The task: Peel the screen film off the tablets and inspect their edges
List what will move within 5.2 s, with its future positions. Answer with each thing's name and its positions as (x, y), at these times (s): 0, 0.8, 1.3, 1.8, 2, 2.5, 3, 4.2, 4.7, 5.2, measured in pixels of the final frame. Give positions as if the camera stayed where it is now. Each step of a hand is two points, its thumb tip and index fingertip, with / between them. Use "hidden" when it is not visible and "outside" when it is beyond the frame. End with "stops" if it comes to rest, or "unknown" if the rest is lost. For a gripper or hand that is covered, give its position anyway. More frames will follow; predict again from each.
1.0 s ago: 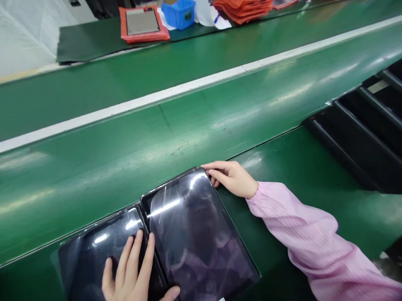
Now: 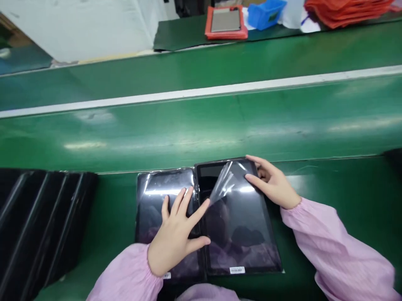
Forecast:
black tablet: (237, 216) (236, 212) (237, 213) (230, 237) (191, 225) (173, 233) (145, 217) (124, 269) (130, 258) (125, 272)
black tablet: (168, 222) (168, 222) (169, 218) (165, 220) (149, 221) (170, 237) (148, 190) (163, 233) (169, 223) (173, 228)
clear screen film: (240, 216) (242, 218) (240, 212) (233, 230) (194, 222) (173, 234) (144, 219) (119, 260) (128, 248) (125, 258)
left hand: (203, 232)/(209, 199) (250, 292)/(259, 269) (144, 242)/(136, 222) (147, 246)/(140, 227) (144, 244)/(139, 227) (135, 255)/(144, 229) (130, 251)/(130, 221) unknown
right hand: (245, 177)/(243, 159) (247, 173)/(249, 150) (245, 185)/(255, 182) (247, 195)/(248, 186) (208, 189)/(211, 182) (194, 189)/(196, 182) (163, 249)/(176, 217) (98, 284)/(135, 182) (109, 261)/(137, 174) (113, 267)/(126, 181)

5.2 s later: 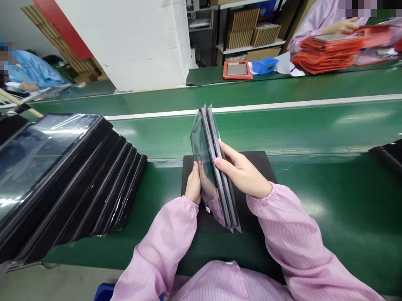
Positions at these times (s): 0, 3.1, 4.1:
right hand: (212, 157)/(206, 134) (212, 151)/(205, 137) (220, 161)/(210, 140)

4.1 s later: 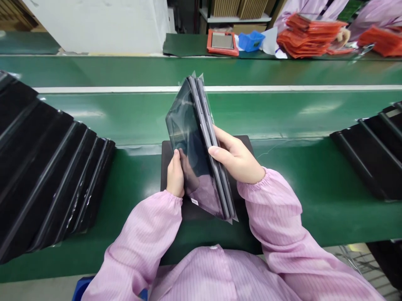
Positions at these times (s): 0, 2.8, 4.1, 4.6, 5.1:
black tablet: (195, 150) (205, 184) (197, 199) (199, 202) (203, 202)
black tablet: (212, 149) (218, 185) (212, 196) (215, 199) (223, 197)
clear screen film: (192, 151) (199, 183) (189, 206) (191, 209) (197, 207)
left hand: (175, 148)/(187, 148) (188, 142)/(178, 110) (192, 131)/(183, 81) (199, 133)/(191, 83) (212, 134)/(203, 86)
right hand: (205, 144)/(193, 119) (214, 113)/(212, 76) (186, 183)/(193, 80) (203, 187)/(195, 82) (215, 186)/(209, 83)

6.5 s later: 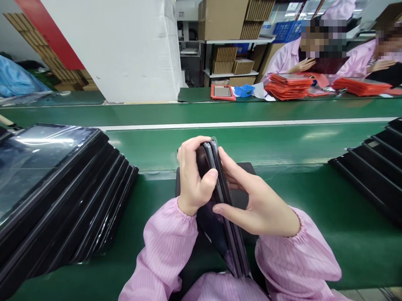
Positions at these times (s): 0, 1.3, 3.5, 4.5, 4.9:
black tablet: (218, 209) (219, 208) (211, 217) (222, 225) (222, 227)
black tablet: (229, 207) (231, 206) (222, 217) (232, 226) (233, 228)
clear screen film: (214, 214) (216, 212) (206, 219) hidden hidden
left hand: (219, 169)/(211, 140) (222, 170)/(212, 142) (214, 176)/(209, 142) unknown
right hand: (216, 206)/(219, 146) (228, 203)/(217, 147) (221, 202)/(215, 150) (225, 191)/(219, 143) (222, 187)/(217, 145)

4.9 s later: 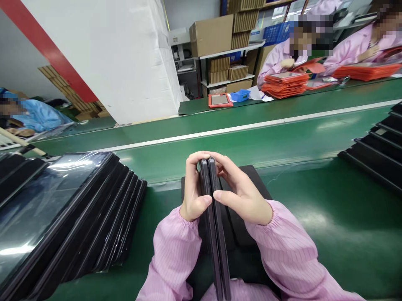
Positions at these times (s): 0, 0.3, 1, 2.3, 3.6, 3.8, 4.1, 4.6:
black tablet: (212, 226) (212, 228) (213, 235) (193, 186) (226, 184) (226, 184) (227, 185) (230, 194)
black tablet: (220, 226) (221, 228) (223, 235) (201, 183) (240, 180) (240, 179) (241, 180) (242, 189)
clear screen film: hidden hidden hidden hidden (222, 186) (222, 185) (223, 186) (226, 196)
left hand: (216, 200)/(209, 159) (215, 196)/(209, 161) (215, 197)/(211, 172) (169, 148)/(185, 156) (197, 148)/(202, 152) (197, 149)/(202, 152) (198, 148)/(203, 152) (199, 151)/(204, 156)
right hand: (212, 191)/(203, 155) (211, 189)/(204, 158) (213, 190)/(207, 168) (213, 225)/(204, 163) (254, 228)/(225, 170) (254, 228)/(225, 169) (254, 235)/(226, 170) (259, 252)/(226, 178)

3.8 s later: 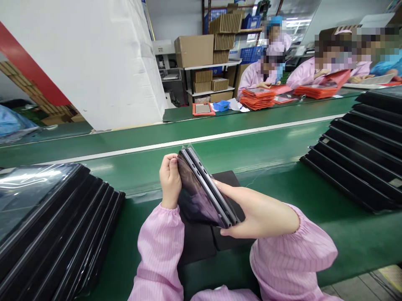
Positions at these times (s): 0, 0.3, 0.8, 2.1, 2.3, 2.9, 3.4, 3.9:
black tablet: (201, 191) (202, 192) (203, 201) (198, 207) (199, 209) (197, 209) (192, 205) (192, 205)
black tablet: (214, 186) (214, 187) (214, 195) (211, 204) (213, 205) (210, 206) (204, 200) (204, 201)
clear screen film: (197, 192) (198, 194) (199, 203) (193, 209) (195, 210) (192, 211) (188, 207) (188, 207)
right hand: (224, 232)/(199, 177) (224, 239)/(199, 177) (226, 256)/(199, 185) (233, 253)/(195, 182) (235, 254)/(197, 184) (203, 254)/(192, 182) (201, 256)/(189, 177) (202, 255)/(189, 174)

